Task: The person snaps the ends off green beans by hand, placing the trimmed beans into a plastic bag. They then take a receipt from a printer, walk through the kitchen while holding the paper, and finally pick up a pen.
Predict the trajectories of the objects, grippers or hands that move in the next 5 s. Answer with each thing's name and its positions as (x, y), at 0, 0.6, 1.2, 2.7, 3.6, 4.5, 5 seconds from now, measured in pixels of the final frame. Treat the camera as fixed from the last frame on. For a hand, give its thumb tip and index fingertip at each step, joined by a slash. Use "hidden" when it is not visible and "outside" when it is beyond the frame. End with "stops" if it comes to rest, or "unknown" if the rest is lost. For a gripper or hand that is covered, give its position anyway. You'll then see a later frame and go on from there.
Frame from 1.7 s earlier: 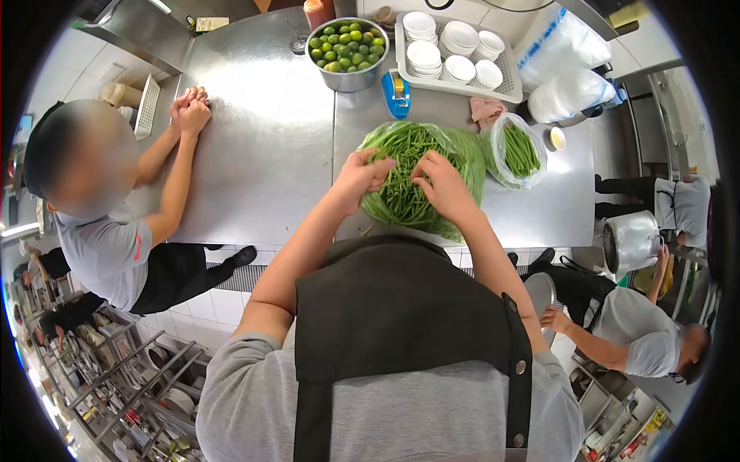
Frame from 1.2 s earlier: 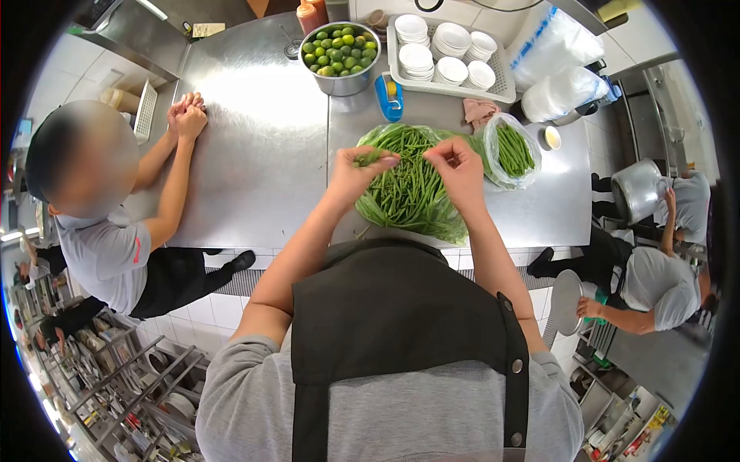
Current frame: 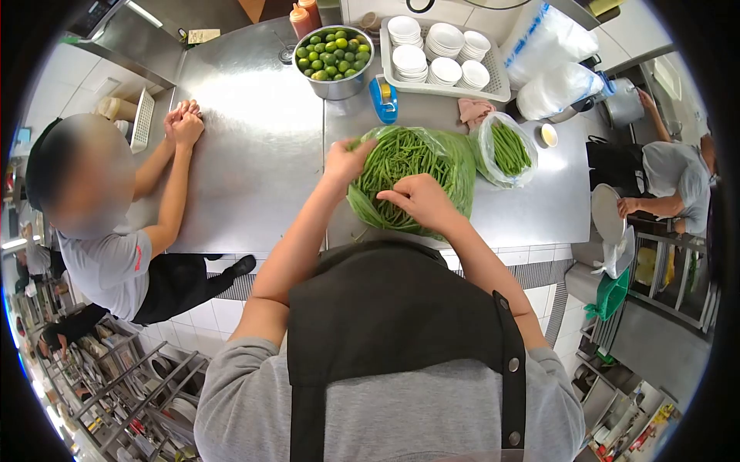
bunch of trimmed green beans: (353, 148) (382, 155) (386, 161) (353, 172) (369, 164) (346, 152) (349, 158)
left hand: (373, 145)/(371, 152) (403, 157)/(399, 150) (408, 165)/(407, 152) (352, 140)/(354, 152) (401, 164)/(399, 160) (358, 131)/(361, 137) (355, 134)/(357, 141)
right hand: (382, 197)/(408, 202) (414, 162)/(417, 158) (418, 160)/(422, 158) (429, 171)/(422, 168) (407, 169)/(415, 165) (399, 170)/(404, 175) (397, 171)/(403, 176)

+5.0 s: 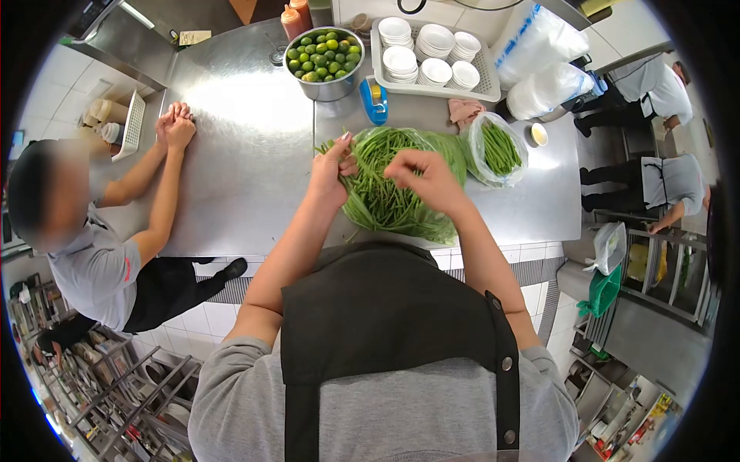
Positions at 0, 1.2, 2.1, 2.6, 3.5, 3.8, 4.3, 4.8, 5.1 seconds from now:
bunch of trimmed green beans: (340, 159) (362, 164) (341, 152) (326, 157) (365, 163) (362, 161) (338, 143) (333, 151) (342, 169)
left hand: (346, 136)/(348, 142) (396, 166)/(393, 163) (353, 129)/(358, 134) (330, 132)/(334, 139) (396, 166)/(393, 162) (392, 163)/(389, 161) (352, 124)/(359, 123) (343, 129)/(342, 132) (353, 147)/(358, 154)
right hand: (388, 171)/(394, 177) (397, 138)/(404, 141) (390, 166)/(393, 169) (409, 173)/(420, 182) (403, 145)/(405, 143) (398, 144)/(402, 144) (398, 159)/(390, 165) (398, 164)/(404, 165) (420, 169)/(431, 168)

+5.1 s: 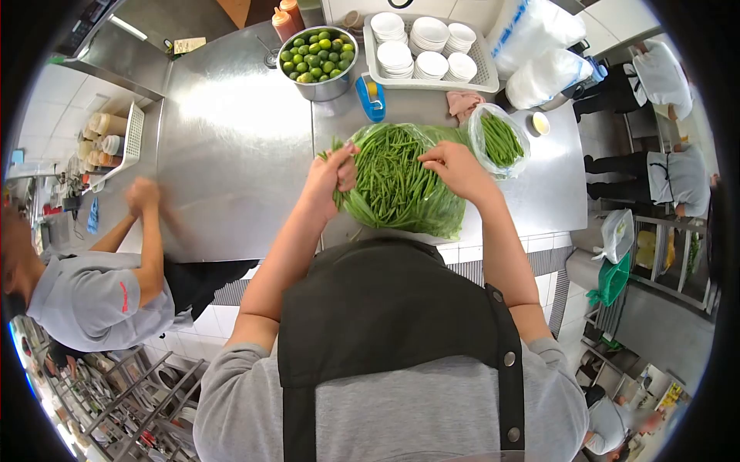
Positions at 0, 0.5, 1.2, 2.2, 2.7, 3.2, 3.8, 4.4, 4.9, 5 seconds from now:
bunch of trimmed green beans: (340, 169) (384, 167) (371, 173) (357, 149) (352, 164) (365, 157) (339, 155) (351, 164) (368, 175) (368, 166)
left hand: (350, 147)/(355, 153) (413, 171)/(411, 164) (392, 178)/(388, 169) (367, 129)/(372, 147) (374, 148)/(381, 154) (400, 156)/(395, 155) (345, 126)/(355, 126) (346, 126)/(355, 140) (390, 155)/(393, 169) (394, 154)/(399, 161)
right hand: (419, 164)/(431, 163) (417, 157)/(418, 157) (409, 172)/(412, 175) (401, 160)/(400, 163) (422, 197)/(421, 192) (406, 148)/(409, 148) (389, 178)/(383, 179) (424, 164)/(428, 164) (419, 175)/(423, 168) (414, 165)/(421, 155)

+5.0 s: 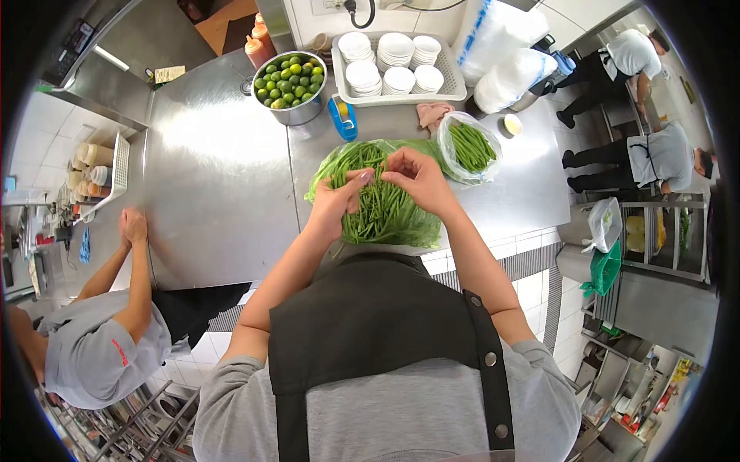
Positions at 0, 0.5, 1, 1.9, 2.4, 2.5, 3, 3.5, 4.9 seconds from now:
bunch of trimmed green beans: (341, 185) (339, 178) (308, 176) (324, 189) (357, 241) (358, 239) (339, 178) (333, 170) (353, 237)
left hand: (364, 171)/(370, 177) (370, 174)/(368, 173) (307, 148)/(312, 142) (330, 161)/(341, 160) (376, 220)/(381, 216) (378, 220)/(387, 214) (369, 174)/(368, 174) (361, 162)/(360, 160) (367, 206)/(367, 219)
right hand: (385, 179)/(391, 169) (384, 168)/(377, 168) (356, 196)/(354, 199) (374, 200)/(380, 196) (404, 197)/(401, 197) (400, 196)/(398, 195) (396, 170)/(391, 169) (375, 180)/(371, 181) (392, 187)/(401, 183)

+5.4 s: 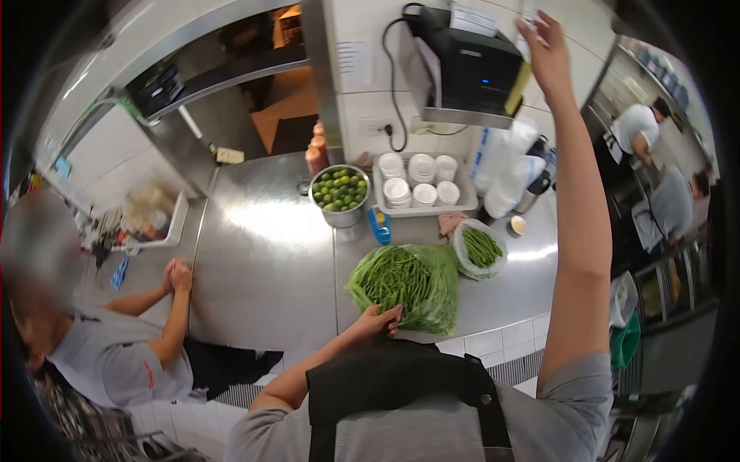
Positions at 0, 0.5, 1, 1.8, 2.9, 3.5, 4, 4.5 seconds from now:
bunch of trimmed green beans: (384, 323) (420, 284) (483, 219) (483, 253) (483, 253) hidden hidden hidden
white printed receipt: (526, 37) (556, 93) (580, 167) (521, 210) (280, 358) outside outside outside
white printed receipt: hidden hidden hidden hidden (371, 364) outside outside (116, 458)
left hand: (401, 305)/(398, 318) (443, 282)/(439, 285) (485, 232)/(486, 219) (493, 250)/(504, 236) (270, 368)/(274, 362) outside outside outside
right hand: (521, 24)/(536, 15) (520, 9)/outside (603, 184)/(620, 155) (544, 228)/(548, 195) (384, 352)/(363, 358) outside outside (117, 456)/(116, 460)

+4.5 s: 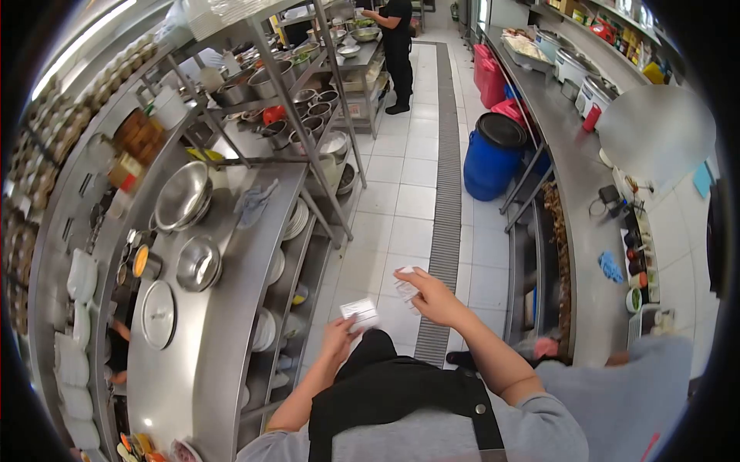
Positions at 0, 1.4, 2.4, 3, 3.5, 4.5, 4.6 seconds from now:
white printed receipt: (360, 314) (350, 2) outside hidden hidden hidden hidden
white printed receipt: (408, 288) (491, 96) hidden (438, 158) (456, 140) (428, 350) (422, 355)
left hand: (354, 314)/(357, 316) (354, 5)/(350, 2) outside (450, 89)/(457, 95) (454, 138)/(448, 143) (439, 355)/(436, 358) (433, 362)/(430, 366)
right hand: (418, 299)/(399, 279) (493, 93)/(490, 93) (463, 105)/(465, 108) (440, 156)/(441, 160) (447, 140)/(462, 145) (340, 269)/(340, 264) (330, 287)/(329, 281)

